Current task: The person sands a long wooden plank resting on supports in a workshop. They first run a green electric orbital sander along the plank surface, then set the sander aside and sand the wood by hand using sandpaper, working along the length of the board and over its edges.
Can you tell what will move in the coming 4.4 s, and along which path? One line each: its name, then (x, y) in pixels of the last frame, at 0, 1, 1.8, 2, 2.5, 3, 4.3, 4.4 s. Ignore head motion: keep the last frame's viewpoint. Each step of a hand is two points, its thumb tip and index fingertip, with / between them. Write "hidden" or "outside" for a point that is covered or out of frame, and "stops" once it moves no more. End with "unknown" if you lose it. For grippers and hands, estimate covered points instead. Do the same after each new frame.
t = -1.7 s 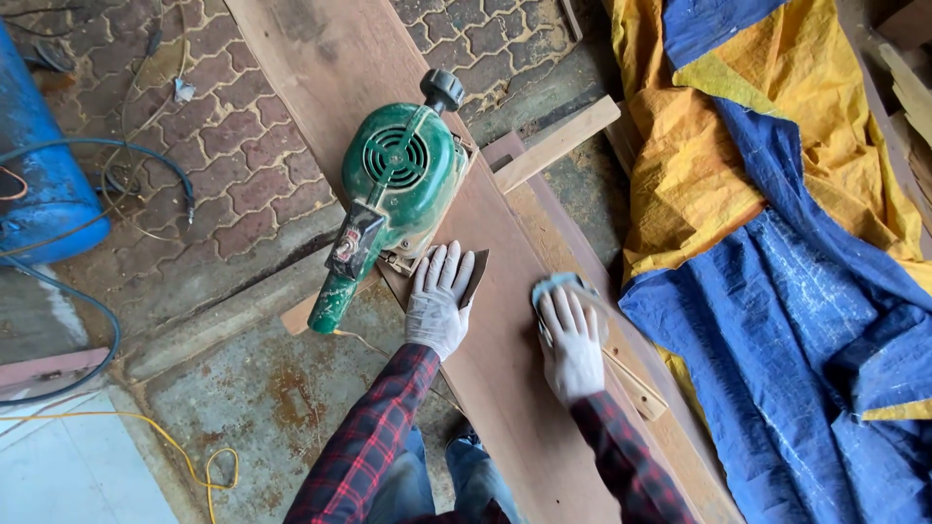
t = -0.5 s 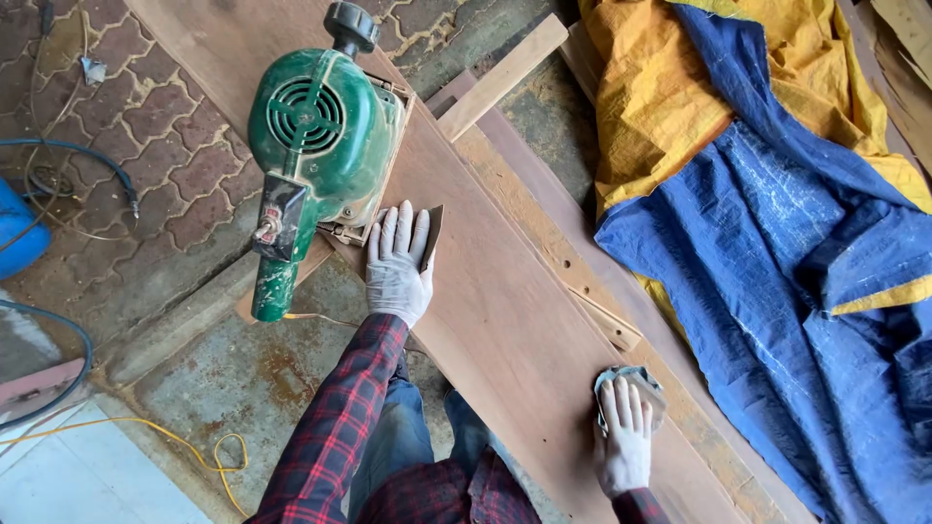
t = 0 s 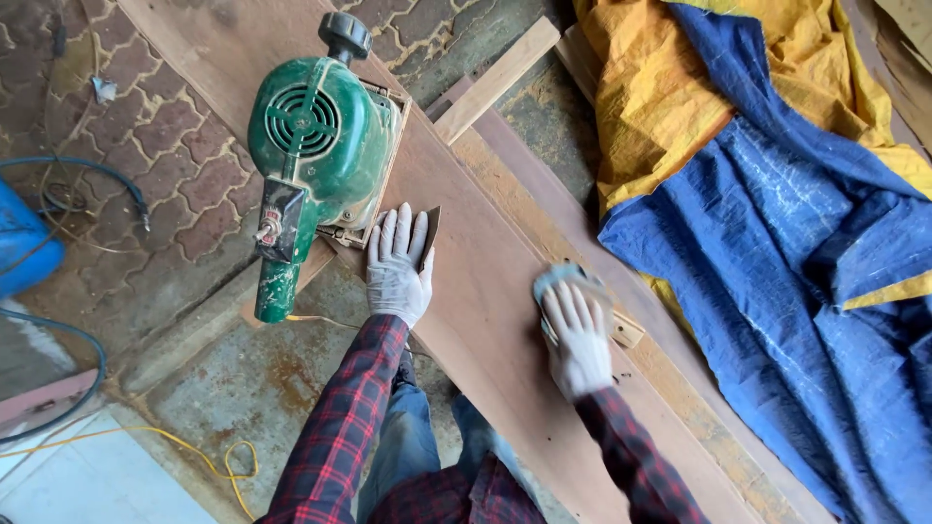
folded brown sandpaper: (414, 234) (401, 230) (433, 223) (487, 250) (556, 313) (550, 309) (515, 325) (518, 324)
worn blue-green sandpaper pad: (571, 295) (464, 214) (540, 300) (732, 482) (584, 404) (632, 371) (578, 267) (586, 272)
left hand: (432, 247)/(420, 208) (420, 241)/(407, 206) (455, 239)/(452, 201) (511, 276)/(516, 233) (559, 341)/(582, 306) (550, 340)/(574, 297) (544, 341)/(532, 302) (544, 339)/(531, 301)
right hand: (550, 329)/(551, 287) (439, 255)/(435, 215) (505, 330)/(520, 290) (687, 481)/(725, 455) (545, 433)/(564, 390) (582, 389)/(614, 352) (551, 306)/(550, 266) (563, 316)/(559, 276)

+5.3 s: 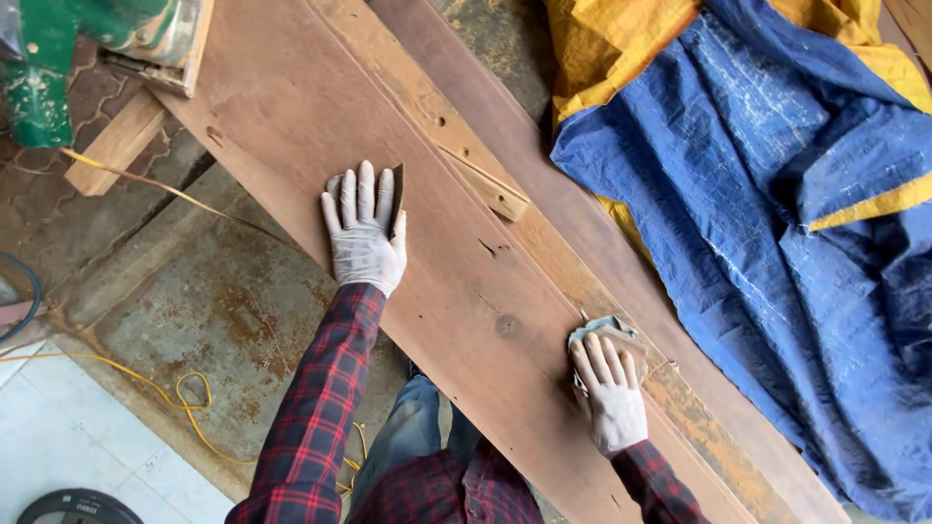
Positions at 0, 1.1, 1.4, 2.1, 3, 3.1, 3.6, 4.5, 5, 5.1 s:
folded brown sandpaper: (371, 196) (432, 192) (435, 191) (436, 187) (445, 183) (442, 187) (432, 188) (530, 254) (637, 360) (639, 363)
worn blue-green sandpaper pad: (609, 348) (635, 359) (730, 500) (713, 446) (613, 462) outside (627, 455) outside outside outside
left hand: (404, 213)/(385, 168) (459, 216)/(445, 170) (461, 214)/(447, 168) (463, 209)/(450, 162) (470, 206)/(457, 159) (470, 208)/(456, 160) (458, 208)/(445, 160) (550, 284)/(553, 235) (638, 387)/(657, 350) (641, 387)/(658, 350)
right hand: (579, 388)/(577, 344) (596, 377)/(621, 338) (698, 467)/(743, 472) (671, 423)/(710, 413) (568, 456)/(607, 439) outside (582, 448)/(623, 428) outside outside outside

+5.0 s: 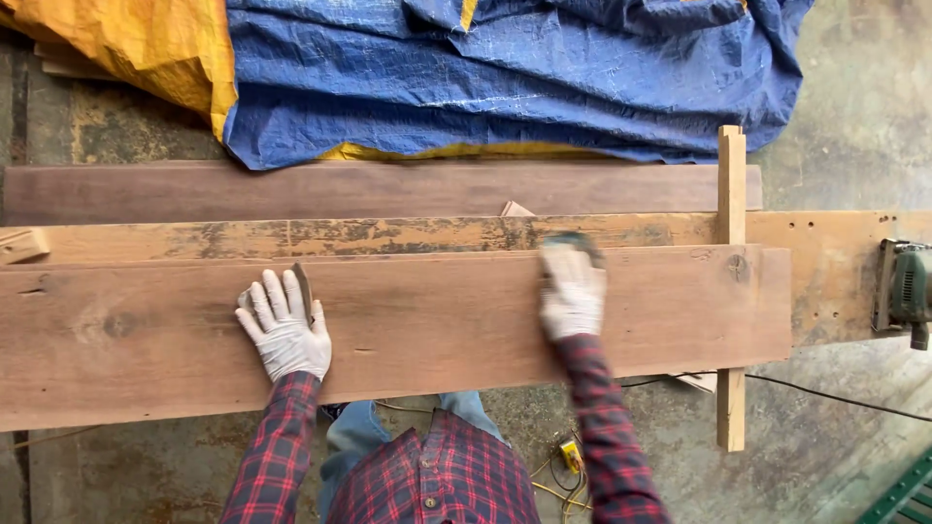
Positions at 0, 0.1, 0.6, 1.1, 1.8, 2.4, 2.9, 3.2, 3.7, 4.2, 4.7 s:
worn blue-green sandpaper pad: (569, 255) (629, 262) (657, 249) (673, 251) (644, 265) (609, 257) (644, 246) (562, 253) (702, 254) (717, 252) (620, 300)
right hand: (555, 282)/(547, 247) (593, 282)/(598, 246) (633, 274)/(638, 239) (647, 270)/(652, 243) (614, 279)/(626, 249) (578, 284)/(572, 248) (619, 270)/(621, 234) (541, 282)/(539, 243) (659, 260)/(676, 237) (682, 269)/(701, 237) (598, 336)/(597, 286)

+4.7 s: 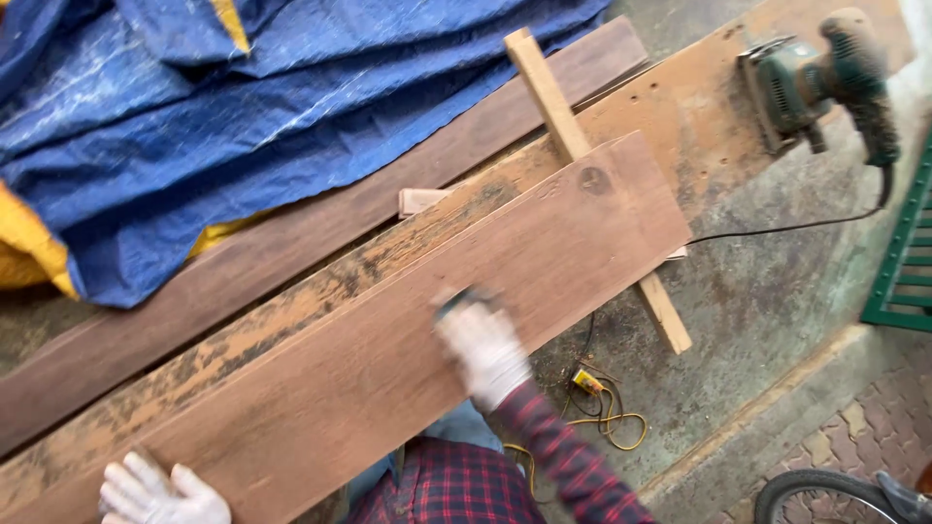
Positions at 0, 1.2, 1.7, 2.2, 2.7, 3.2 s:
folded brown sandpaper: (141, 477) outside outside outside outside outside
worn blue-green sandpaper pad: (470, 311) outside (186, 514) (267, 465) outside outside
left hand: (186, 461)/(132, 459) outside outside outside outside outside
right hand: (463, 360)/(438, 311) outside outside (309, 492)/(263, 492) outside outside

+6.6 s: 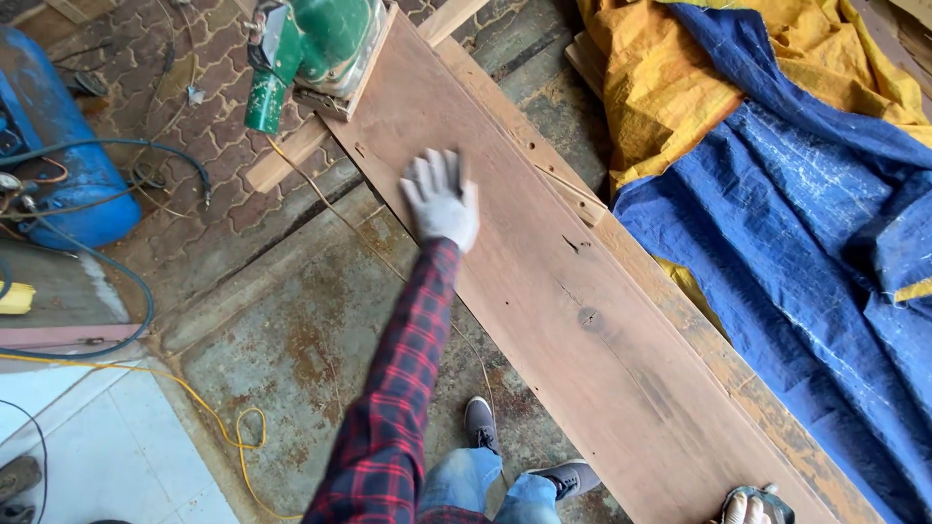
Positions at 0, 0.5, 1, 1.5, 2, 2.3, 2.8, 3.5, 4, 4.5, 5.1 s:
folded brown sandpaper: (440, 175) (507, 245) (622, 460) (565, 329) (668, 429) (724, 493) (725, 492) (633, 341) (636, 329) (644, 319) (669, 310)
left hand: (484, 195)/(466, 158) (531, 277)/(527, 237) (605, 484)/(637, 430) (578, 367)/(585, 313) (677, 459)/(704, 426) (713, 518)/(758, 492) (715, 516)/(753, 490) (635, 370)/(654, 334) (639, 355)/(658, 318) (644, 348)/(664, 311) (667, 341)/(684, 299)

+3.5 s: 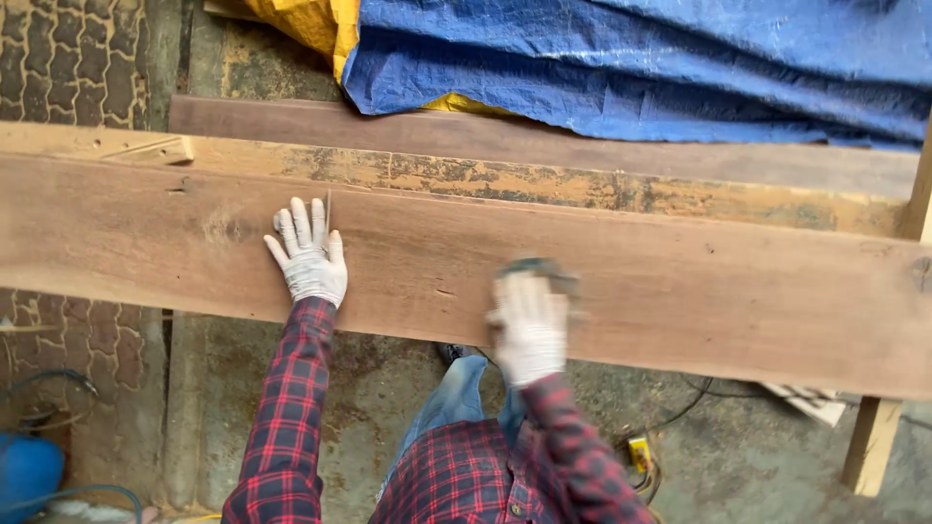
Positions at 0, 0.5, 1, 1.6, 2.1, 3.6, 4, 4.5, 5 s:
folded brown sandpaper: (307, 223) (302, 213) (297, 202) (285, 181) (568, 247) (620, 245) (614, 247) stops
worn blue-green sandpaper pad: (536, 288) (582, 249) (590, 206) (716, 295) (695, 327) (892, 323) outside outside outside
left hand: (340, 235)/(319, 201) (331, 223)/(307, 189) (326, 217)/(303, 181) (317, 199)/(292, 161) (574, 274)/(586, 231) (626, 276)/(639, 232) (620, 274)/(633, 232) stops
right hand: (516, 325)/(514, 279) (534, 274)/(549, 233) (532, 219)/(557, 179) (658, 299)/(699, 269) (653, 349)/(678, 311) (843, 316)/(890, 290) outside (919, 232)/outside (916, 250)/outside

